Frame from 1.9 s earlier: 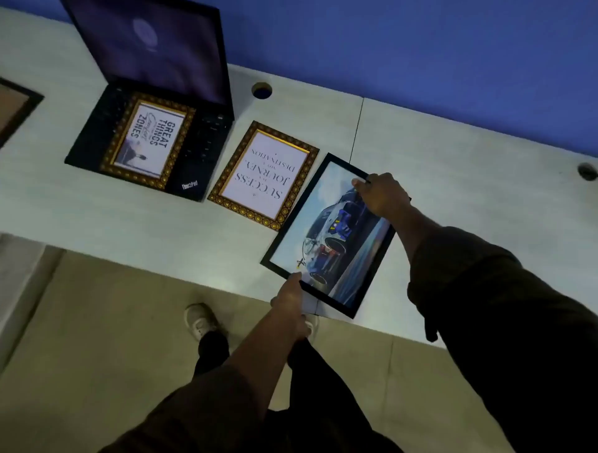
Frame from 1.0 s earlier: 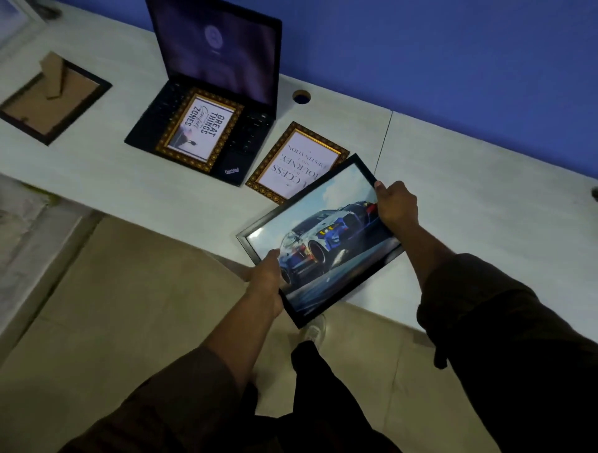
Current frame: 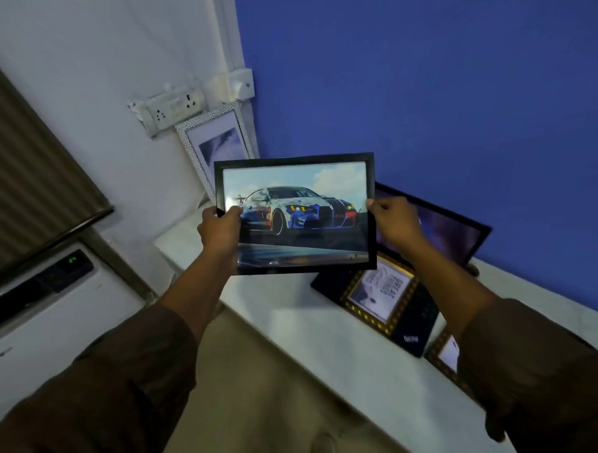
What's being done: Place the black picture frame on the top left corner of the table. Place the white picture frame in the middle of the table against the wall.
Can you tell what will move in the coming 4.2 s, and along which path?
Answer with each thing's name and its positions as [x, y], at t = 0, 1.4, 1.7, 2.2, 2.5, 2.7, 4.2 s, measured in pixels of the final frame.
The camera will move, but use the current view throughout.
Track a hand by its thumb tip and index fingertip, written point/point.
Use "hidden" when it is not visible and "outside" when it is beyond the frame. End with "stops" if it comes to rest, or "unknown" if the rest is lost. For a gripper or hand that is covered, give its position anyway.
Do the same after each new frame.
black picture frame with race car photo: [295, 214] [323, 163] stops
white textured "Small Steps" picture frame: [217, 148] [217, 148] [217, 148] [217, 148] [217, 148] [217, 148] [241, 152]
left hand: [239, 204]/[227, 205] [293, 156]/[296, 152] [298, 161]/[297, 155] [298, 159]/[289, 153] [285, 163]/[271, 163] [268, 168]/[257, 169] [203, 153]/[206, 159]
right hand: [371, 200]/[384, 222] [344, 168]/[353, 175] [344, 171]/[356, 178] [340, 168]/[356, 178] [316, 170]/[336, 172] [298, 170]/[313, 174] [263, 137]/[266, 140]

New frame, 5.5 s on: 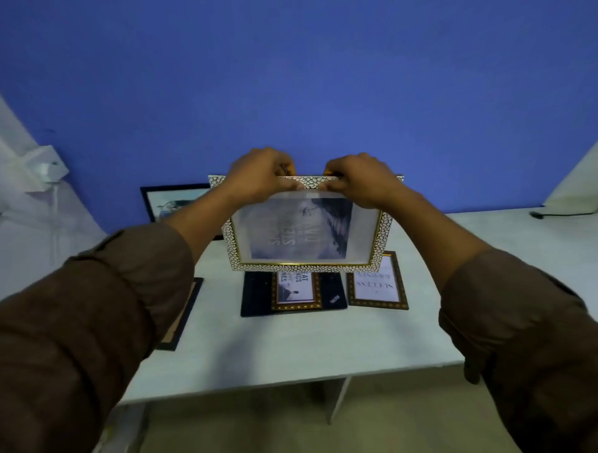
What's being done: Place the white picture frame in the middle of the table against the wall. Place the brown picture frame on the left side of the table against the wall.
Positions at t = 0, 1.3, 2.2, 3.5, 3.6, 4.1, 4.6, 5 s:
white textured "Small Steps" picture frame: [306, 227] [396, 156] [374, 187] stops
brown ornate "Success is a Journey" picture frame: [377, 280] [377, 280] [377, 280] [374, 279] [375, 280] [382, 264] [364, 260] [272, 287]
left hand: [304, 188]/[291, 181] [363, 176]/[363, 168] [352, 197]/[346, 192] [364, 269]/[355, 274] [364, 268]/[356, 274] [368, 264]/[363, 273] [340, 223]/[332, 218] [238, 264]/[239, 270]
right hand: [321, 183]/[328, 183] [434, 168]/[434, 172] [405, 194]/[405, 196] [399, 274]/[402, 271] [398, 273]/[403, 272] [398, 243]/[396, 249] [359, 227]/[356, 233] [256, 253]/[265, 250]

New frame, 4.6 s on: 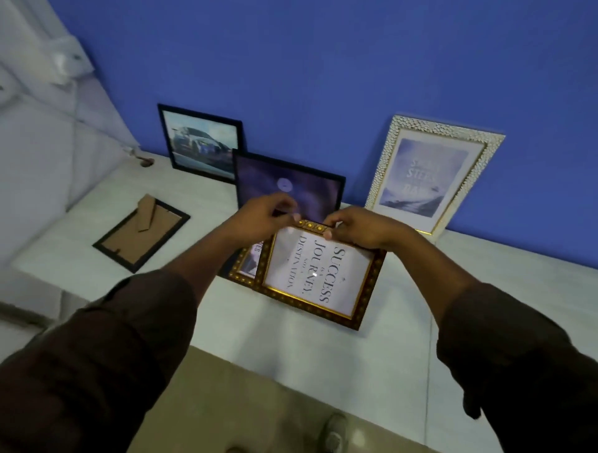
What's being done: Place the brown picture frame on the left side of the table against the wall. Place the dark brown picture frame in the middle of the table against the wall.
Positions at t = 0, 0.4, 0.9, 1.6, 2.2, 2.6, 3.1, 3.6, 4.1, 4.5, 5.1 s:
brown ornate "Success is a Journey" picture frame: [318, 273] [203, 259] [109, 197] [106, 180] [110, 186] [108, 187] [111, 188] [105, 179] stops
dark brown "Stay Focused" picture frame: [142, 234] [142, 234] [142, 234] [142, 234] [142, 234] [142, 234] [142, 234] [142, 234] [166, 246] [164, 245] [152, 216]
left hand: [298, 216]/[297, 205] [140, 224]/[146, 230] [1, 198]/[7, 208] [33, 188]/[39, 190] [51, 190]/[54, 191] [49, 191]/[54, 193] [55, 189]/[55, 193] [78, 211]/[72, 216] [98, 232]/[97, 236] [94, 244]/[98, 244] [77, 193]/[91, 201]
right hand: [324, 231]/[320, 236] [163, 219]/[183, 218] [111, 167]/[115, 184] [83, 136]/[92, 149] [89, 143]/[97, 151] [93, 149]/[97, 153] [100, 155]/[109, 150] [129, 183]/[143, 180] [154, 231]/[167, 234] [152, 236]/[155, 240] [156, 205]/[149, 205]

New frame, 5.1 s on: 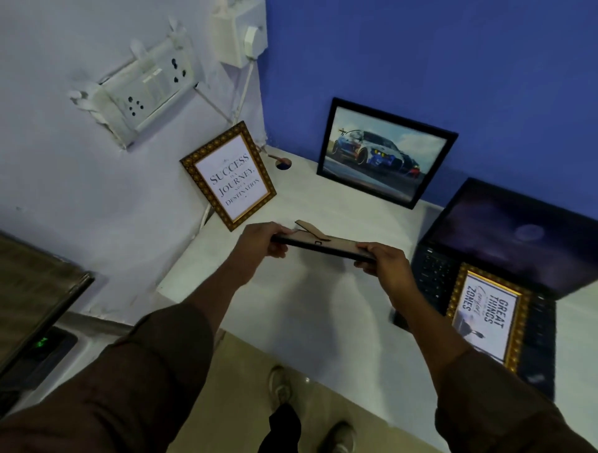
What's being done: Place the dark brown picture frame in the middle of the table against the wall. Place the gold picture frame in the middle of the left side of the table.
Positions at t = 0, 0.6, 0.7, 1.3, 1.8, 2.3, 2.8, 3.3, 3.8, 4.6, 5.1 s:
dark brown "Stay Focused" picture frame: [323, 245] [421, 285] [438, 288] [584, 338] outside outside outside outside stops
gold "Great Things" picture frame: [486, 316] [486, 316] [486, 316] [486, 316] [486, 316] [486, 316] [486, 316] [486, 316] [486, 316] [487, 317] [474, 296]
left hand: [282, 228]/[289, 236] [357, 243]/[368, 260] [381, 245]/[389, 267] [554, 281]/[555, 307] outside outside outside outside [534, 315]/[531, 316] [485, 316]/[479, 324] [457, 270]/[454, 276]
right hand: [370, 249]/[357, 246] [502, 266]/[472, 272] [523, 273]/[488, 276] outside outside outside outside outside outside [527, 330]/[520, 329] [550, 262]/[530, 268]

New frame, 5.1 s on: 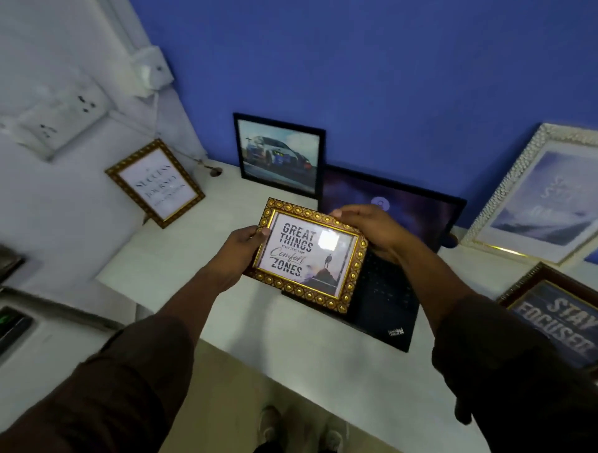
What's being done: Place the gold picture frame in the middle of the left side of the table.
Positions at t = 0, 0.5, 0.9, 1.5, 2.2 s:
gold "Great Things" picture frame: [306, 254] [237, 232] [225, 215] [225, 216] [225, 225]
left hand: [267, 228]/[277, 236] [172, 216]/[213, 222] [162, 193]/[204, 209] [173, 198]/[204, 206] [175, 216]/[198, 220]
right hand: [335, 216]/[331, 224] [270, 189]/[255, 209] [246, 173]/[233, 188] [243, 175]/[239, 192] [250, 188]/[237, 197]

